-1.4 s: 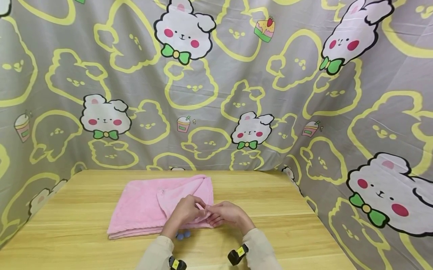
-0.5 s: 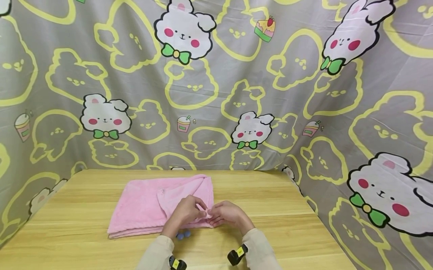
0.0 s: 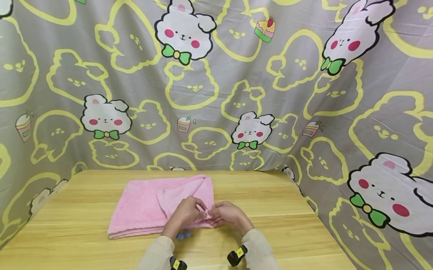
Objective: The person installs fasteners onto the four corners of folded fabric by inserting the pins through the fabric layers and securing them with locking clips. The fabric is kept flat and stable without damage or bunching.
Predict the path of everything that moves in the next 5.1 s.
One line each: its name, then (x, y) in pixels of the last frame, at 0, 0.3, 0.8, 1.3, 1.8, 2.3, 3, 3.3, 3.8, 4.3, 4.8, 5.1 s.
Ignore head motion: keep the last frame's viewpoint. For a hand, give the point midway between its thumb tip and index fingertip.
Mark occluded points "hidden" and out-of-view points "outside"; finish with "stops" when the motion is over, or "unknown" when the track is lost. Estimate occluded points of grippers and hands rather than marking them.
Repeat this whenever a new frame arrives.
blue round fastener cap: hidden hidden hidden hidden hidden hidden (174, 234) (174, 234) (174, 234) (173, 234) (184, 221) (190, 214)
left hand: (205, 217) (206, 217) (205, 218) (205, 217) (205, 216) (205, 216) (186, 212) (176, 226) (175, 230) (175, 231) (189, 215) (198, 208)

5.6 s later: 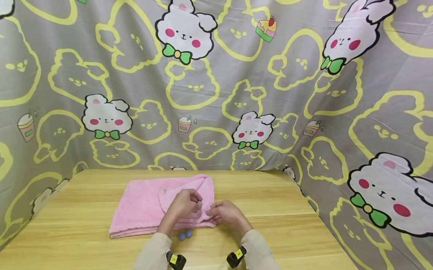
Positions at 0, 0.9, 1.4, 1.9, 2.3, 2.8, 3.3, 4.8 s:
blue round fastener cap: (200, 202) (202, 207) (202, 208) (202, 207) (203, 208) (205, 207) (207, 207) (207, 210)
left hand: (200, 206) (202, 210) (203, 211) (202, 211) (203, 211) (206, 212) (206, 210) (207, 214)

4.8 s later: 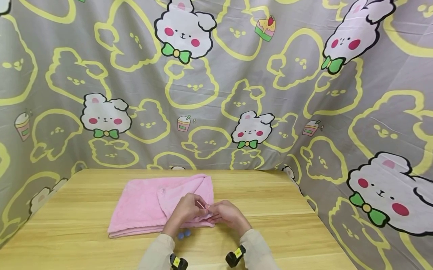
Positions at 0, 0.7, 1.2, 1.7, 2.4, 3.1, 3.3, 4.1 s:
left hand: (206, 214) (202, 217) (180, 192) (162, 200) (160, 200) (188, 196) (195, 199) (203, 211)

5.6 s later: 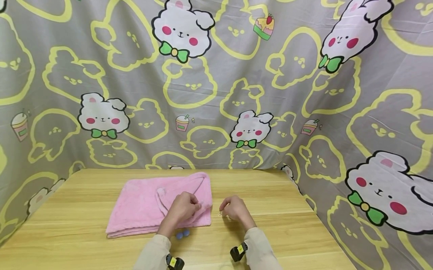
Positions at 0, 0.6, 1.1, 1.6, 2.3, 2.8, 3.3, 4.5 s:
small white fastener pin: (221, 214) (220, 214) (220, 208) (214, 204) hidden hidden hidden hidden
right hand: (223, 215) (222, 215) (221, 208) (214, 207) (203, 216) (203, 217) (204, 218) (204, 213)

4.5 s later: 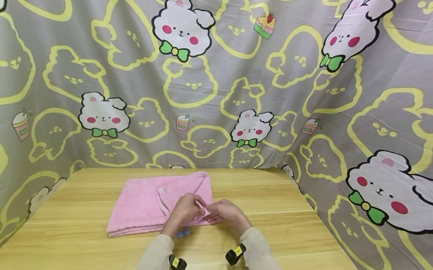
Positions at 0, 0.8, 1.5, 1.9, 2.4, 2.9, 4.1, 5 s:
blue round fastener cap: (187, 232) (187, 232) (187, 232) (187, 232) (187, 232) hidden hidden (200, 205)
left hand: (204, 213) (203, 215) (202, 216) (193, 216) (186, 224) unknown

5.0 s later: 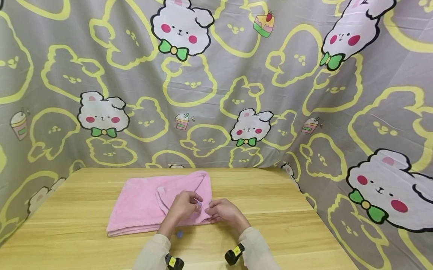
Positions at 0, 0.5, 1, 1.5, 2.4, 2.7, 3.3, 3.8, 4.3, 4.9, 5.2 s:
left hand: (200, 207) (202, 209) (201, 209) (200, 210) (203, 208) (203, 208) (202, 209) (204, 212) (204, 214) (202, 218) (200, 212)

